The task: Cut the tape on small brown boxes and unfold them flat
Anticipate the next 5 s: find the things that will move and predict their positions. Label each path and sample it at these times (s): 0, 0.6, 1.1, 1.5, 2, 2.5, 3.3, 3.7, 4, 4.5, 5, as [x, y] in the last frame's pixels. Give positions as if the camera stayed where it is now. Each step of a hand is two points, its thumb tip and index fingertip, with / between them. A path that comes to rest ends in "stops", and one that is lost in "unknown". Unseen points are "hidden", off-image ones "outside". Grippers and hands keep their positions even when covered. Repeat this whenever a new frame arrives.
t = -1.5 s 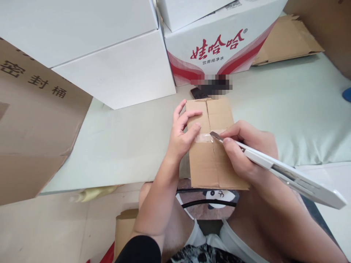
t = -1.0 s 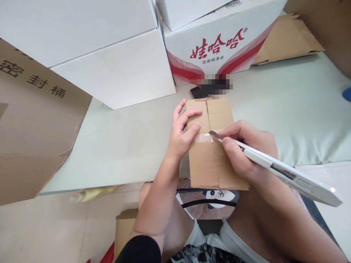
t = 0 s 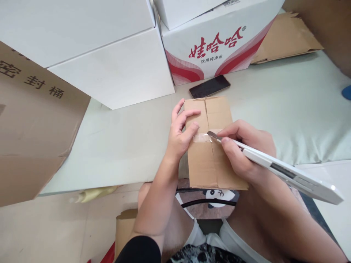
white utility knife: [273, 165] [272, 165] [274, 166] [277, 167] [275, 168] [273, 166] [279, 169] [278, 172] [278, 172] [278, 172] [276, 173]
right hand: [223, 140]/[219, 141] [223, 140]/[219, 141] [223, 140]/[221, 143] [224, 140]/[222, 145] [225, 140]/[222, 144] [224, 139]/[220, 143] [229, 139]/[224, 143] [229, 141]/[226, 146] [229, 142]/[226, 147] stops

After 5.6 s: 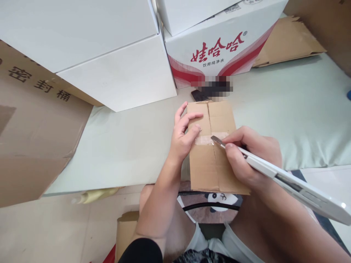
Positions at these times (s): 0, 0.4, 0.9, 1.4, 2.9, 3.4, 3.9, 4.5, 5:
right hand: [229, 145]/[227, 150] [228, 145]/[227, 150] [229, 145]/[228, 150] [229, 146]/[228, 150] [230, 147]/[230, 153] [229, 147]/[230, 153] [229, 145]/[228, 152] [231, 148]/[231, 155] [230, 149]/[231, 156]

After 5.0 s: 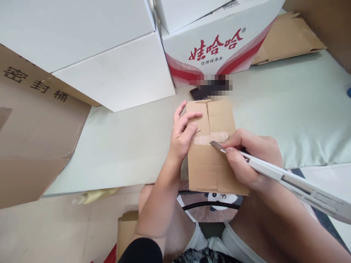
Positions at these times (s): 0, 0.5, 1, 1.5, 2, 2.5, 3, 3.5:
small brown cardboard box: [214, 148] [214, 147] [213, 147] [210, 148] [188, 145] [191, 145] [221, 154] [228, 155]
white utility knife: [283, 178] [285, 178] [289, 178] [308, 152] [268, 137] [243, 137] [304, 155] [307, 162]
left hand: [196, 122]/[201, 117] [197, 121]/[201, 117] [196, 120]/[201, 117] [191, 123]/[196, 116] [161, 120]/[162, 111] [173, 125]/[168, 110] [210, 141]/[208, 117] [216, 141]/[214, 117]
right hand: [229, 149]/[230, 156] [230, 150]/[228, 157] [235, 144]/[234, 149] [315, 132]/[292, 122] [244, 113]/[243, 111] [221, 127]/[225, 118] [247, 134]/[242, 137] [244, 141]/[243, 148]

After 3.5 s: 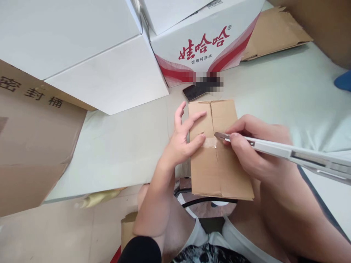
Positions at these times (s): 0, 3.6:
small brown cardboard box: [218, 150] [202, 110]
left hand: [206, 137]/[204, 114] [176, 133]/[171, 122]
right hand: [230, 135]/[229, 142] [206, 132]/[210, 114]

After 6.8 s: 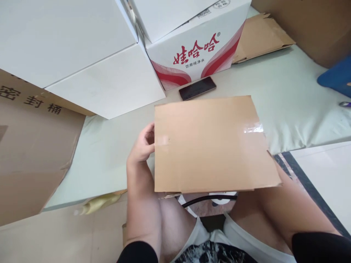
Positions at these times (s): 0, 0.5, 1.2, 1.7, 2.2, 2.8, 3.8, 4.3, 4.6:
small brown cardboard box: hidden hidden [176, 109] [235, 77] [345, 17] [266, 42] stops
small brown cardboard box: [74, 107] [74, 107] [74, 107] [74, 107] [74, 107] [74, 107] [66, 110] [143, 161] [164, 155]

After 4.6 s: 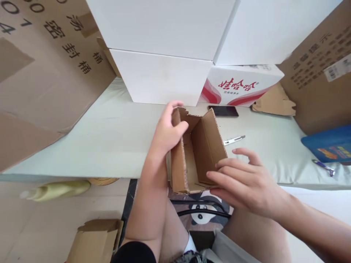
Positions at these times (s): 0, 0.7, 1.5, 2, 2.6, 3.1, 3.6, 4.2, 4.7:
white utility knife: [234, 140] [234, 140] [234, 140] [234, 140] [234, 140] [240, 134] [308, 153] [287, 172] [292, 181]
small brown cardboard box: [197, 152] [195, 149] [209, 143] [207, 134] [198, 140] [206, 144] [231, 153] [235, 154] [235, 158]
left hand: [183, 127]/[183, 107] [199, 124]/[191, 110] [211, 119]/[203, 107] [203, 122]/[193, 116] [205, 120]/[202, 111] [221, 139]/[211, 124] [238, 155]/[240, 138] [240, 155]/[246, 140] [239, 155]/[244, 145]
right hand: [215, 181]/[209, 179] [227, 161]/[218, 145] [252, 147]/[240, 132] [234, 144]/[236, 139] [233, 144]/[227, 140] [244, 140]/[242, 138] [299, 133]/[297, 140] [262, 145]/[256, 147] [268, 155]/[265, 159]

